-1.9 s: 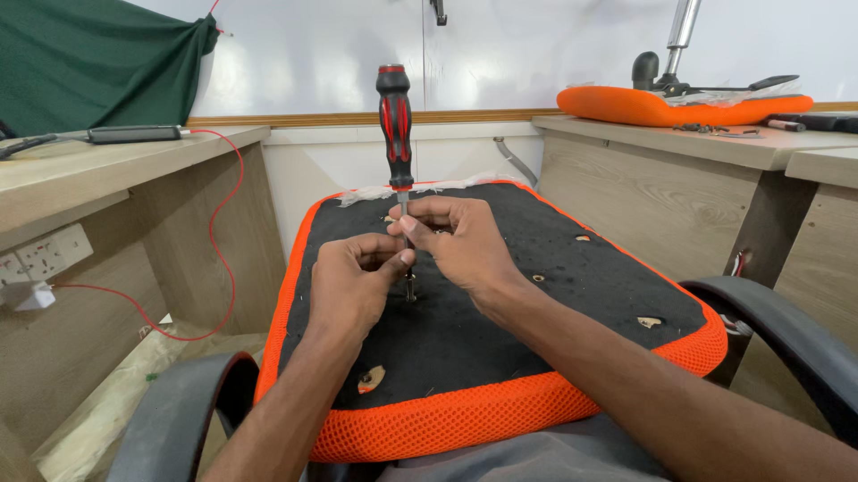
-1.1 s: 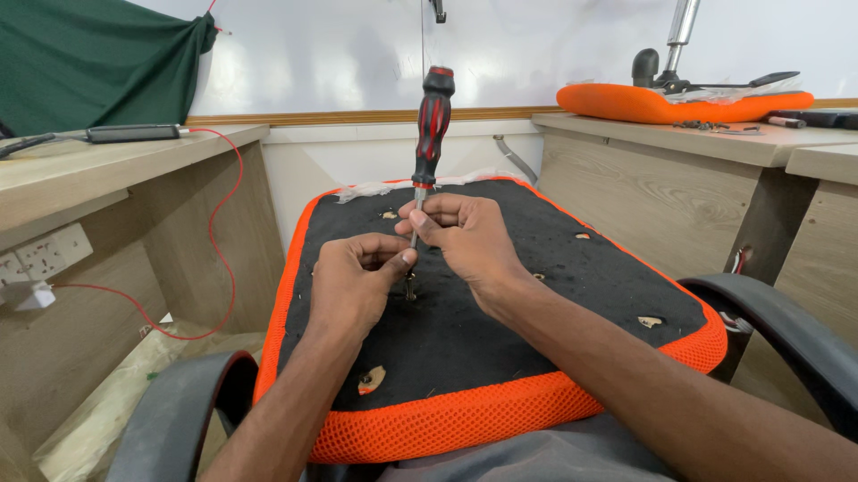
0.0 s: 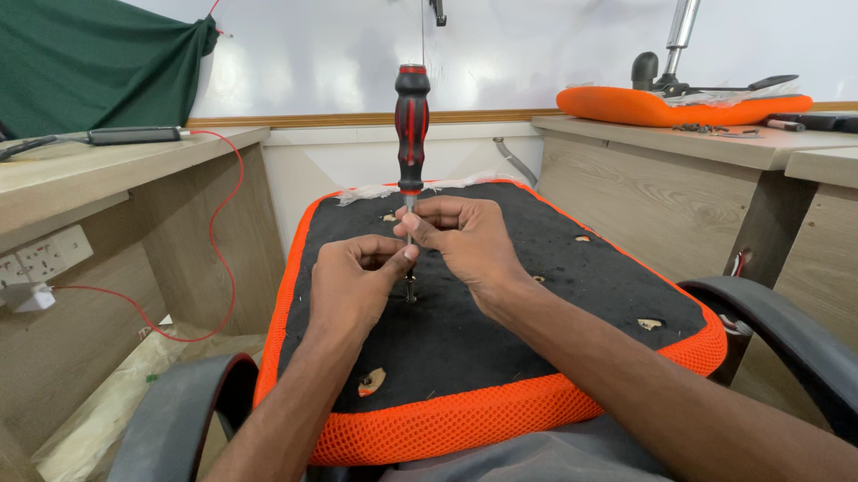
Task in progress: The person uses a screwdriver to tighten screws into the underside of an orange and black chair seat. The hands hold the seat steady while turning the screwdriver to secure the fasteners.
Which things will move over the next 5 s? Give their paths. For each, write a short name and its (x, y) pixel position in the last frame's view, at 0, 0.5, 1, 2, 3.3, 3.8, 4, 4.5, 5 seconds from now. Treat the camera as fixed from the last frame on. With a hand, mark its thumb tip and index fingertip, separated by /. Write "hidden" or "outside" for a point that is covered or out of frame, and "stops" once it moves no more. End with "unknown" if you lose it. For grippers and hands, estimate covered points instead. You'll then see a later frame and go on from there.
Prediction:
red and black screwdriver: (410, 163) (410, 165) (418, 166) (409, 164) (376, 170) (404, 168) (400, 169) (406, 169) (408, 168)
right hand: (404, 218)/(398, 211) (402, 223)/(404, 221) (393, 228)/(404, 228) (398, 227)/(405, 228) (398, 228)/(386, 215) (397, 231)/(406, 225) (398, 228)/(389, 221) (400, 221)/(393, 216) (402, 221)/(392, 214)

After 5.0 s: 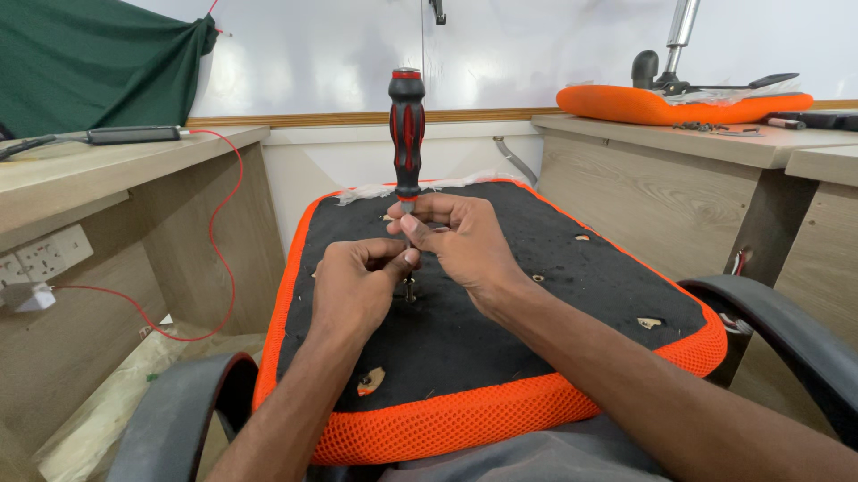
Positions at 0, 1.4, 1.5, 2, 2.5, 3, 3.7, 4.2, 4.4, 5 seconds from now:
right hand: (401, 220)/(391, 213) (404, 230)/(394, 219) (402, 232)/(402, 220) (401, 228)/(404, 222) (397, 230)/(403, 226) (397, 229)/(408, 226) (406, 221)/(399, 216) (402, 231)/(408, 224) (404, 225)/(397, 219) (406, 225)/(399, 217)

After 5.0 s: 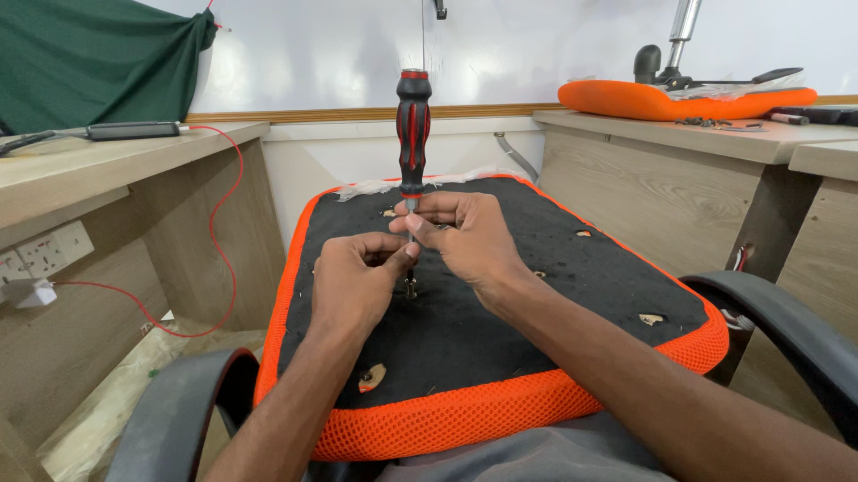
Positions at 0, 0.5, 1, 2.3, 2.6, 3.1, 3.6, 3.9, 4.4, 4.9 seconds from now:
red and black screwdriver: (413, 166) (421, 165) (416, 167) (434, 170) (431, 170) (435, 171) (439, 171) (446, 173) (446, 174) (458, 178)
right hand: (406, 221)/(399, 212) (405, 222)/(402, 208) (405, 221)/(400, 206) (428, 174)/(432, 162) (432, 178)/(417, 164) (419, 186)/(430, 173) (423, 186)/(420, 168) (462, 162)/(426, 153) (438, 176)/(439, 172) (446, 188)/(447, 171)

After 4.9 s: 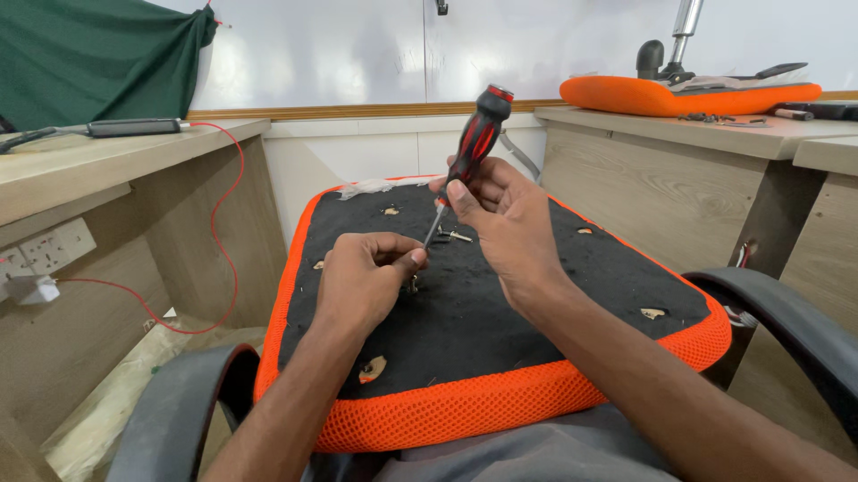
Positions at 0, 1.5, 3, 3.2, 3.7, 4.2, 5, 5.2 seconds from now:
left hand: (422, 255)/(421, 249) (386, 284)/(413, 255) (393, 285)/(418, 257) (403, 280)/(420, 257) (403, 284)/(419, 258) (401, 284)/(418, 255) (403, 288)/(420, 257) (409, 287)/(419, 257)
right hand: (448, 182)/(448, 165) (456, 190)/(449, 159) (460, 179)/(459, 150) (451, 188)/(459, 175) (446, 190)/(459, 171) (452, 197)/(447, 167) (461, 182)/(458, 156) (459, 187)/(457, 159)

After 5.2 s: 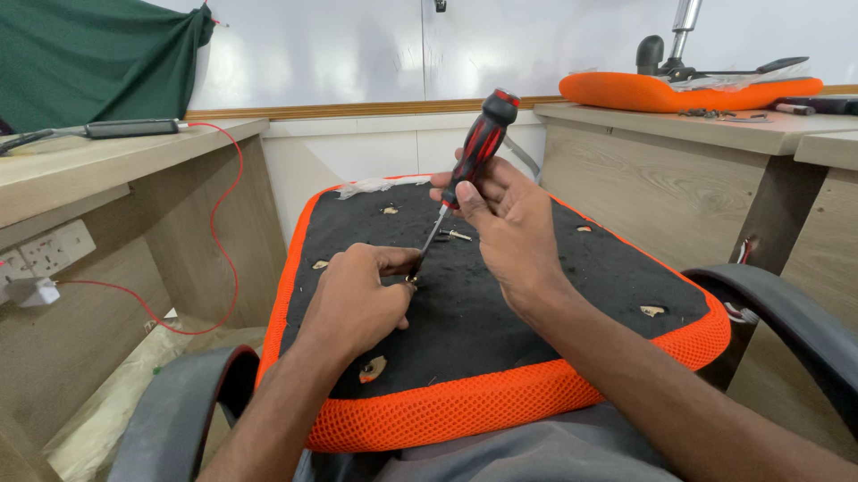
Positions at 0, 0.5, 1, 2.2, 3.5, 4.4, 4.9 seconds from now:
red and black screwdriver: (463, 174) (468, 175) (468, 176) (468, 174) (440, 171) (456, 176) (450, 173)
left hand: (408, 285)/(418, 254) (408, 288)/(418, 255) (403, 288)/(421, 256) (425, 245)/(435, 250) (427, 237)/(430, 245) (434, 248)/(433, 245) (436, 246)/(431, 249)
right hand: (458, 183)/(455, 156) (466, 181)/(463, 150) (457, 178)/(458, 163) (462, 178)/(461, 174) (451, 192)/(445, 155) (449, 186)/(445, 179) (447, 190)/(447, 176)

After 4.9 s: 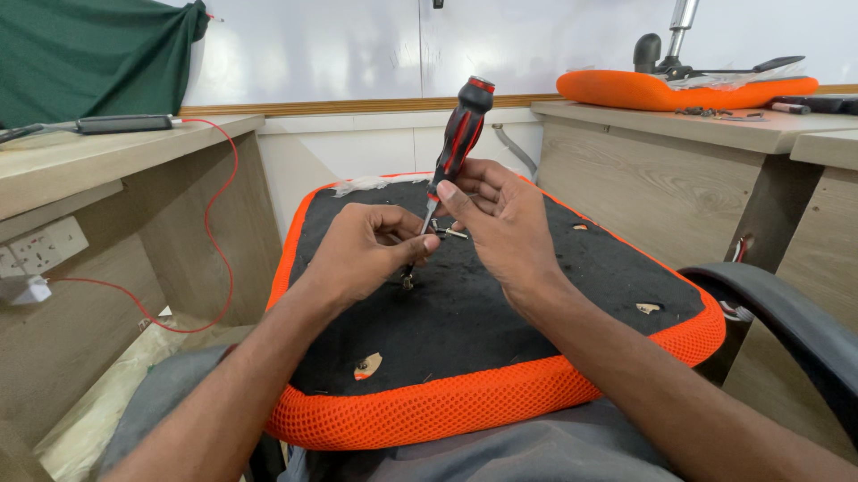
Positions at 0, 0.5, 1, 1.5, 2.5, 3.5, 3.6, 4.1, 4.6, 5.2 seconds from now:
right hand: (443, 187)/(444, 173) (437, 192)/(432, 186) (441, 187)/(429, 185) (438, 188)/(447, 184) (454, 173)/(442, 158) (460, 187)/(444, 184) (462, 188)/(441, 175) (439, 194)/(442, 184) (449, 188)/(438, 174) (446, 187)/(440, 156)

